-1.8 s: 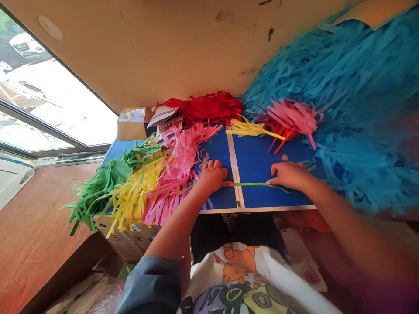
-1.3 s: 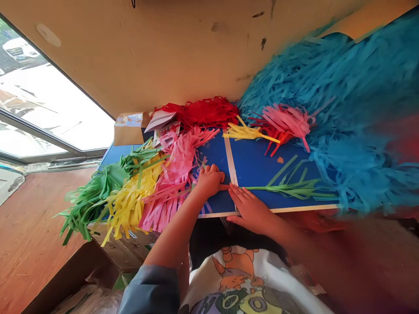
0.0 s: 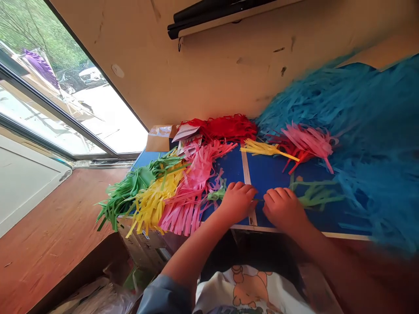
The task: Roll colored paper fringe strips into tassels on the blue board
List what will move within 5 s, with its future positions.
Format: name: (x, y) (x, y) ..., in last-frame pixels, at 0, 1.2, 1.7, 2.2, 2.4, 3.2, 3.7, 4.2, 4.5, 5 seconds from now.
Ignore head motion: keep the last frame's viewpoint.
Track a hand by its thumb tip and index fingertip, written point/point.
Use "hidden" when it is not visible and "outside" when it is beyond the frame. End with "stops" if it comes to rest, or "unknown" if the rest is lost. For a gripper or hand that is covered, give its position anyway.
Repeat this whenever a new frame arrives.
green paper fringe tassel: (261, 200) (280, 243) (269, 238) (250, 220) (245, 223) (238, 223) (236, 225) (219, 234) (219, 242) (224, 239)
left hand: (255, 201)/(255, 195) (272, 231)/(286, 229) (274, 235)/(288, 229) (272, 240)/(278, 222) (277, 249)/(284, 231) (268, 243)/(269, 239) (253, 242)/(257, 249) (209, 229)/(218, 237) (209, 226)/(214, 235) (218, 220)/(221, 226)
right hand: (268, 199)/(268, 203) (284, 240)/(278, 241) (276, 240)/(277, 246) (284, 237)/(277, 237) (279, 247)/(275, 252) (271, 238)/(270, 248) (259, 212)/(257, 214) (220, 167)/(220, 166) (218, 167)/(215, 163) (238, 160)/(235, 161)

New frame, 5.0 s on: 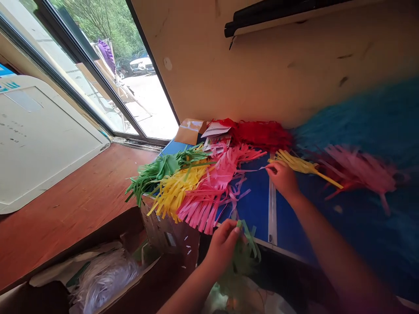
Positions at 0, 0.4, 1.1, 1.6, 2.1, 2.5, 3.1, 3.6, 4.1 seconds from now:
green paper fringe tassel: (244, 247) (250, 252) (259, 251) (259, 259) (262, 263) (261, 274) (260, 273) (266, 260) (279, 254)
thin twist tie: (261, 168) (288, 182) (266, 232) (269, 237) (271, 242) (272, 247) (273, 248) (273, 249) hidden
left hand: (241, 225)/(240, 232) (252, 224)/(249, 230) (263, 233)/(262, 237) (268, 240)/(267, 241) (267, 246)/(271, 250) (267, 252)/(272, 253) (273, 251)/(272, 253) (270, 250)/(272, 259) (283, 257)/(285, 260)
right hand: (267, 168)/(263, 168) (287, 180)/(285, 179) (271, 230)/(268, 227) (271, 236)/(267, 233) (276, 243)/(272, 244) (278, 249)/(273, 250) (277, 244)/(278, 240) (274, 249)/(273, 245) (298, 251)/(296, 258)

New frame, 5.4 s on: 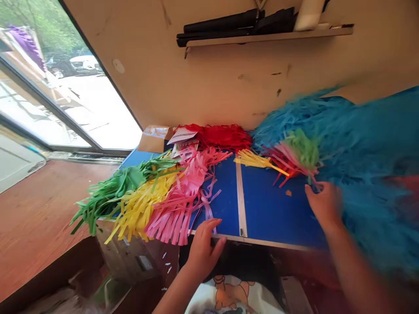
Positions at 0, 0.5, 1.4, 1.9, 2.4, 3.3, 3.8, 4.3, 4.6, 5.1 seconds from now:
left hand: (221, 236)/(221, 223) (178, 202)/(182, 198) (194, 190)/(195, 188) (194, 191)/(193, 188) (193, 189)/(191, 188) unknown

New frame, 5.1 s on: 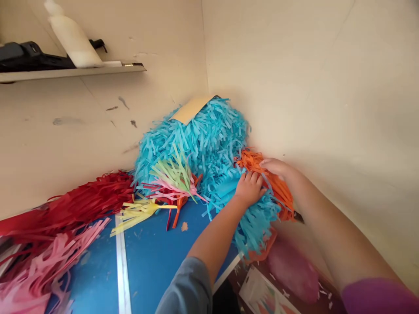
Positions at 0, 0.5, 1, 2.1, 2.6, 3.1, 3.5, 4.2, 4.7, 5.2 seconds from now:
orange paper fringe sheet: hidden hidden (271, 171) (267, 171) (292, 138) (213, 148) outside outside outside outside
left hand: (267, 190)/(261, 176) (255, 177)/(256, 176) (255, 182)/(257, 175) (190, 260)/(190, 247) (192, 257)/(193, 247) (186, 297)/(179, 283) outside outside outside outside
right hand: (258, 165)/(258, 168) (325, 177)/(325, 169) (260, 174)/(262, 163) (273, 168)/(274, 164) (312, 103)/(312, 108) (200, 206)/(202, 196) outside unknown

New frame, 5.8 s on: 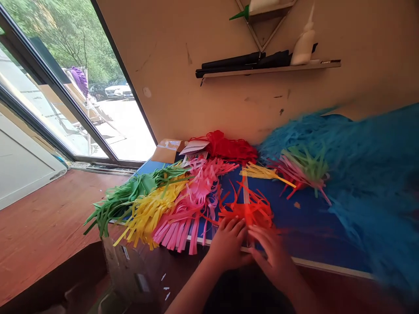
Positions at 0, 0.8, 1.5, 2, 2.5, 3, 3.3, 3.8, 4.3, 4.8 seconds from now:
orange paper fringe sheet: (249, 213) (256, 222) (253, 217) (247, 210) (252, 211) (257, 228) (255, 223) (258, 221) (266, 223) (269, 234)
left hand: (254, 258)/(252, 227) (243, 237)/(246, 236) (247, 238)/(252, 232) (244, 225)/(244, 224) (245, 228)/(249, 227) (252, 243)/(256, 241) (238, 233)/(243, 229) (265, 259)/(262, 234) (263, 260)/(263, 237) (262, 257)/(262, 245)
right hand: (257, 245)/(255, 227) (262, 291)/(252, 288) (259, 257)/(256, 249) (250, 258)/(246, 246) (249, 223)/(248, 210) (284, 258)/(288, 236) (257, 251)/(257, 233) (261, 254)/(261, 236) unknown

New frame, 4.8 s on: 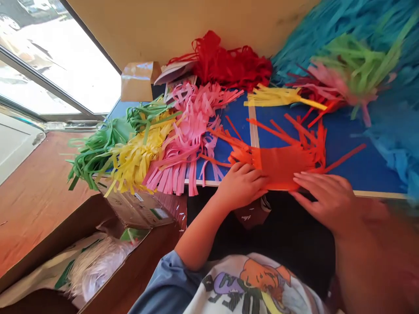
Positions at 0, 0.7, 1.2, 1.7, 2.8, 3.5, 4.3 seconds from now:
orange paper fringe sheet: (278, 167) (288, 149) (279, 157) (277, 161) (281, 158) (277, 152) (272, 149)
left hand: (268, 190)/(267, 178) (280, 170)/(283, 148) (272, 172)/(275, 165) (271, 178)/(274, 164) (268, 153)/(263, 155) (260, 148)/(255, 150) (245, 147)/(249, 144)
right hand: (293, 188)/(294, 180) (288, 169)/(280, 167) (299, 177)/(284, 172) (298, 179)/(284, 174) (302, 149)/(299, 159) (295, 140)/(299, 150) (294, 139)/(295, 150)

